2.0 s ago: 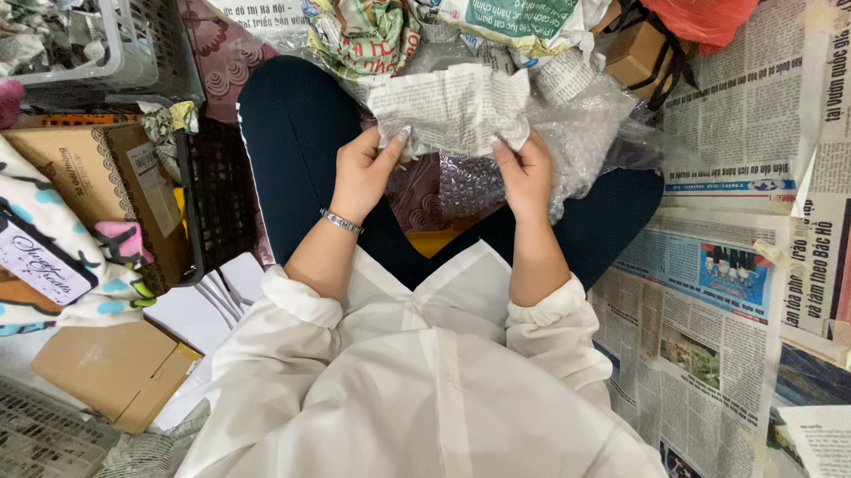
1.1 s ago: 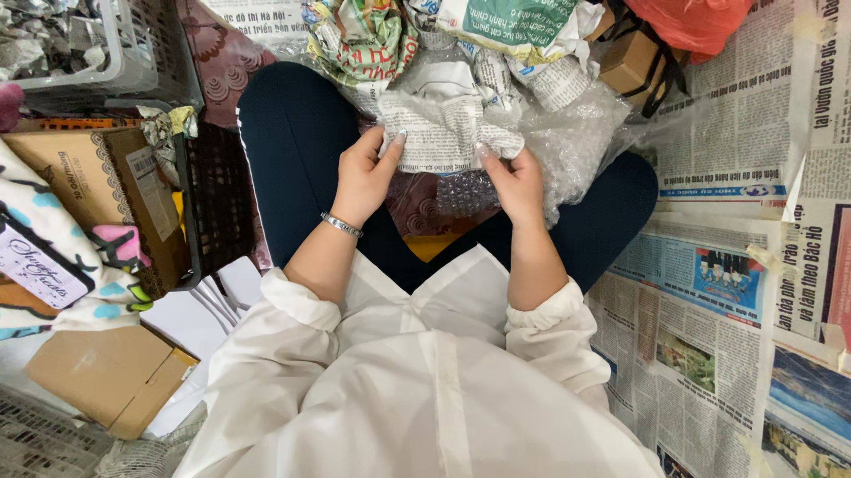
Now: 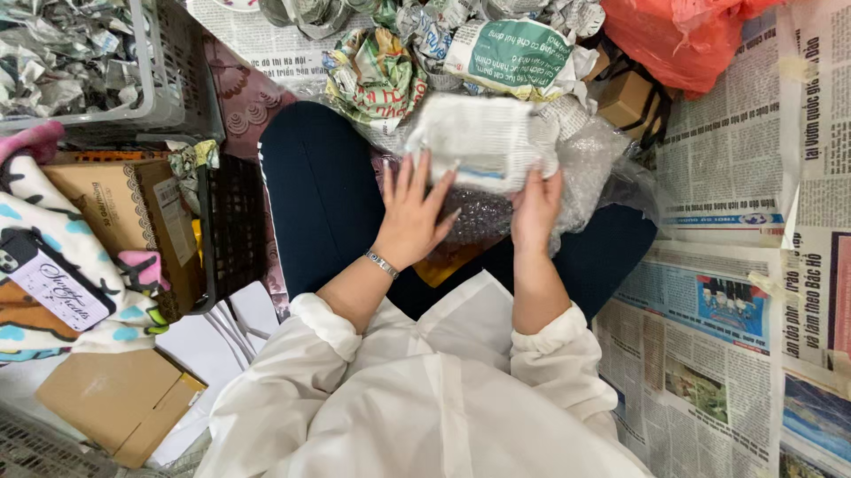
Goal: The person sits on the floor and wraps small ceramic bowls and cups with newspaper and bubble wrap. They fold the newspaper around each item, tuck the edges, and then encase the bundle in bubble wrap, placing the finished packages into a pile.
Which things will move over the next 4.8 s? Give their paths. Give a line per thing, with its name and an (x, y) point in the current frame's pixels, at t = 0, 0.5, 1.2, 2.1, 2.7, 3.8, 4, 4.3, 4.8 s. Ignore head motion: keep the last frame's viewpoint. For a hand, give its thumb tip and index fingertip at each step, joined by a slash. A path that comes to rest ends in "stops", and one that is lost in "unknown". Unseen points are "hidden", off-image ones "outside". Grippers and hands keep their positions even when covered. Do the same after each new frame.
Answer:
newspaper sheet with blue print: (484, 141) (457, 152) (435, 170) (436, 135) (435, 131) (440, 160) (442, 159) (448, 144) (481, 128)
left hand: (455, 216)/(451, 168) (427, 188)/(410, 167) (445, 249)/(433, 232) (415, 179)/(423, 162) (434, 200)/(424, 155) (414, 175)/(425, 179) (419, 179)/(428, 178) (417, 185)/(414, 171) (421, 168)/(392, 128)
right hand: (537, 165)/(536, 149) (483, 183)/(483, 178) (477, 183)/(476, 183) (462, 206)/(464, 195) (457, 205)/(455, 191) (452, 214)/(456, 186) (455, 208)/(459, 181) (502, 188)/(510, 152) (506, 160)/(508, 144)

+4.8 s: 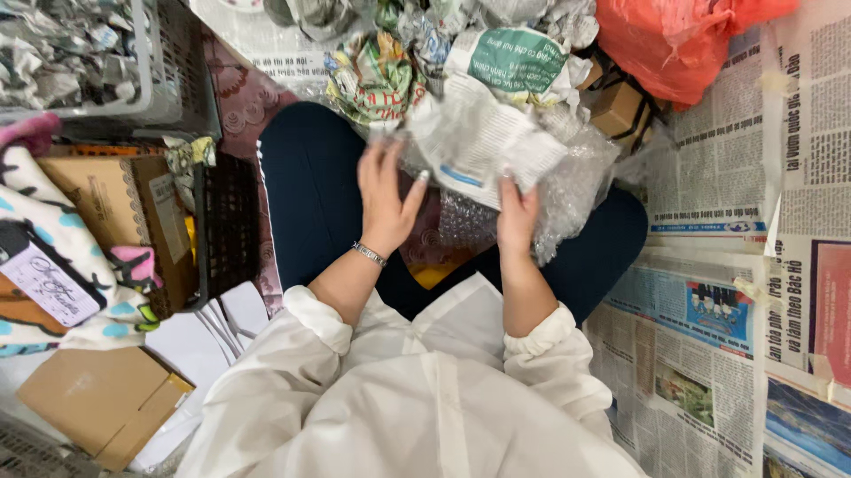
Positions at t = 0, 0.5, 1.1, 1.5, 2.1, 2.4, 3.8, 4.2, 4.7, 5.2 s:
newspaper sheet with blue print: (481, 146) (484, 120) (473, 112) (471, 108) (472, 102) (472, 107) (433, 168) (474, 201) (463, 185) (460, 175)
crumpled green newspaper bundle with red lettering: (374, 77) (378, 74) (370, 54) (367, 54) (369, 45) (371, 44) (366, 65) stops
crumpled white newspaper with teal panel: (516, 64) (515, 63) (506, 58) (506, 56) (510, 50) (507, 54) (498, 77) stops
left hand: (423, 182)/(397, 143) (411, 123)/(364, 85) (405, 92)/(359, 57) (401, 89)/(357, 50) (402, 83)/(360, 41) (401, 86)/(357, 40) (396, 178)/(398, 159) (440, 201)/(439, 194) (294, 77)/(285, 66) outside
right hand: (505, 177)/(507, 162) (474, 139)/(484, 147) (463, 128)/(477, 149) (460, 124)/(476, 149) (462, 118)/(472, 141) (460, 126)/(477, 149) (452, 235)/(453, 211) (447, 230)/(447, 209) (465, 222)/(471, 201) (470, 208)/(474, 199)

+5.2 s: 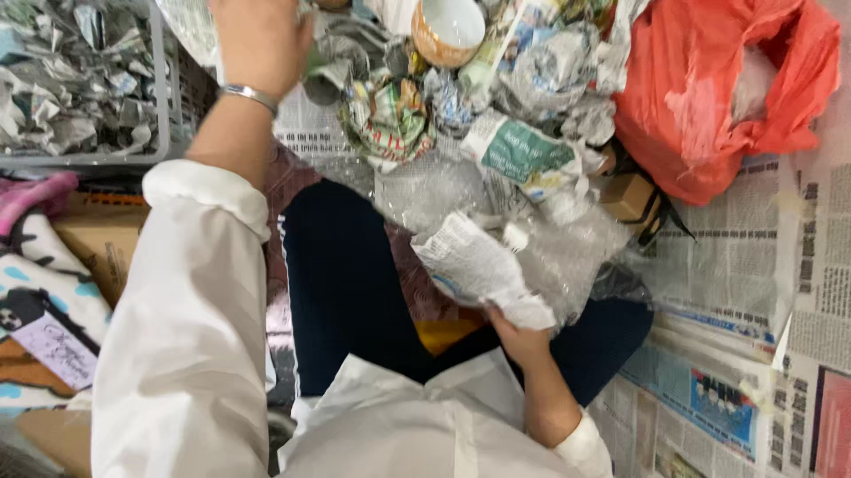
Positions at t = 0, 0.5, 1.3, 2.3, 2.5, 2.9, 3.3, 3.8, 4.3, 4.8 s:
newspaper sheet with blue print: (479, 270) (455, 269) (452, 269) (481, 262) (476, 271) (469, 279) (470, 288) (466, 294) (469, 294) (489, 268)
small tan ceramic cup with white inside: hidden outside hidden (449, 307) (444, 305) (461, 295) (467, 282) (470, 278) (473, 284) (484, 266)
left hand: (306, 23)/(293, 12) outside/(348, 2) (350, 62)/(356, 60) (463, 337)/(451, 329) (462, 335)/(442, 333) (466, 330)/(452, 321) (467, 315)/(464, 312) (458, 309)/(467, 303) (455, 313)/(470, 306) (465, 296)/(475, 287)
right hand: (487, 306)/(492, 294) (474, 306)/(480, 293) (454, 356)/(466, 301) (500, 298)/(544, 262) (498, 302)/(546, 265) (497, 302)/(540, 262) (517, 317)/(522, 296) (493, 324)/(521, 287) (505, 265)/(519, 271) (562, 264)/(557, 270)

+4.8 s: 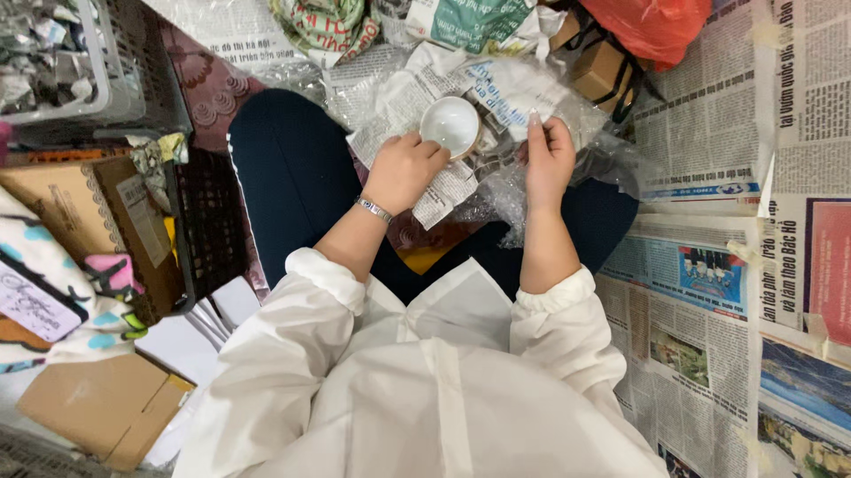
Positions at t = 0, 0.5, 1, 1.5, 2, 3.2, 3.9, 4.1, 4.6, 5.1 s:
newspaper sheet with blue print: (459, 139) (437, 132) (428, 125) (426, 118) (431, 110) (438, 130) (436, 127) (436, 123) (428, 124) (426, 125)
left hand: (434, 165)/(444, 153) (429, 158)/(442, 143) (424, 176)/(428, 138) (420, 179)/(444, 154) (447, 173)/(456, 149) (444, 179)/(434, 139) (438, 156)/(437, 152) (430, 145)/(430, 148) (433, 165)/(427, 161) (413, 134)/(381, 123)
right hand: (535, 119)/(530, 130) (499, 132)/(501, 122) (446, 195)/(453, 141) (455, 214)/(454, 147) (467, 148)/(476, 122) (455, 164)/(462, 148) (468, 167)/(463, 137) (447, 177)/(449, 136) (445, 167)/(443, 148) (449, 169)/(450, 161)

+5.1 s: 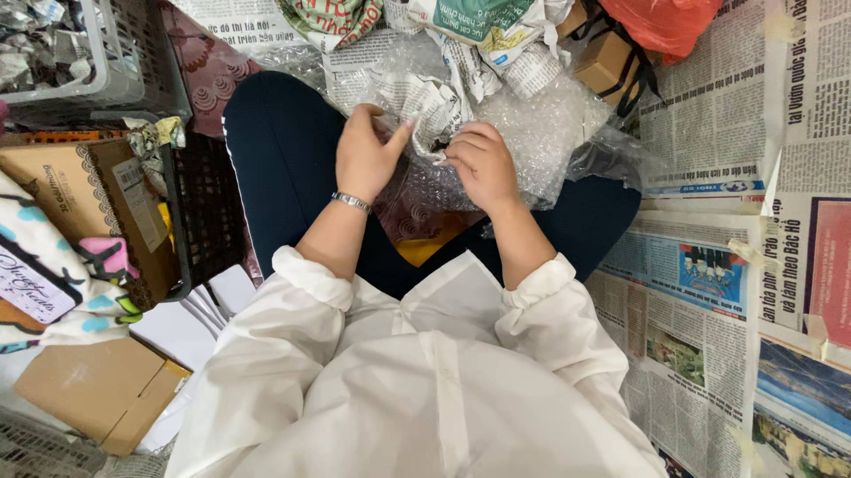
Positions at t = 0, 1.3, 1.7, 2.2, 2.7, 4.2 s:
newspaper sheet with blue print: (425, 117) (434, 131) (431, 143) (434, 141) (424, 158) (424, 181)
left hand: (412, 125)/(380, 114) (423, 135)/(420, 91) (434, 97)/(432, 58) (445, 114)/(452, 112) (408, 132)/(437, 117) (400, 140)/(417, 155)
right hand: (448, 161)/(449, 153) (446, 168)/(448, 166) (438, 180)/(438, 175) (444, 179)/(447, 176) (447, 186)/(440, 178) (460, 165)/(454, 152)

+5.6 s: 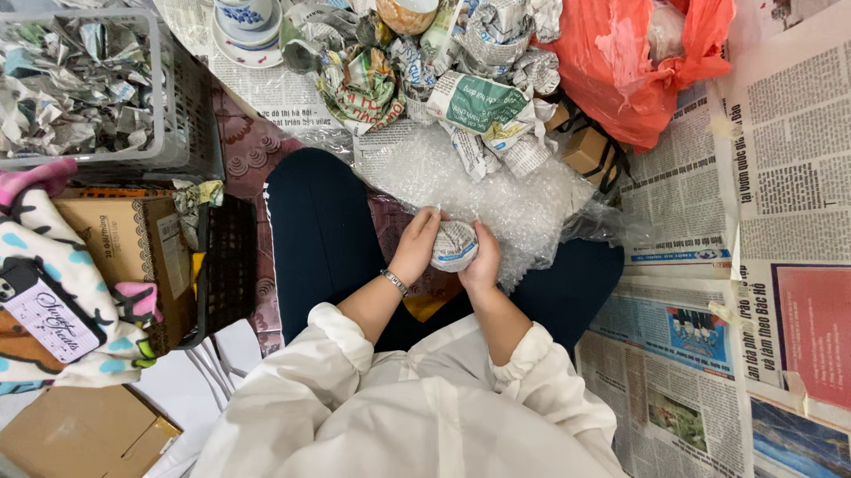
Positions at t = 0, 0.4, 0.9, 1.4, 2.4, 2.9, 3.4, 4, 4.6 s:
newspaper sheet with blue print: (452, 246) (459, 239) (452, 242) (442, 243) (468, 230) (461, 240) (458, 240) (458, 242) (485, 254)
left hand: (438, 215)/(446, 219) (450, 229)/(452, 211) (438, 218)/(441, 222) (432, 215)/(440, 223) (459, 245)/(445, 208) (459, 239)/(455, 207) (451, 232)/(452, 212) (453, 233)/(455, 213) (424, 315)/(412, 284)
right hand: (482, 224)/(473, 223) (488, 223)/(474, 218) (479, 222)/(471, 219) (465, 220)/(450, 215) (498, 217)/(478, 207) (488, 216)/(465, 211) (480, 218)/(461, 213) (479, 221)/(465, 214) (522, 234)/(502, 225)

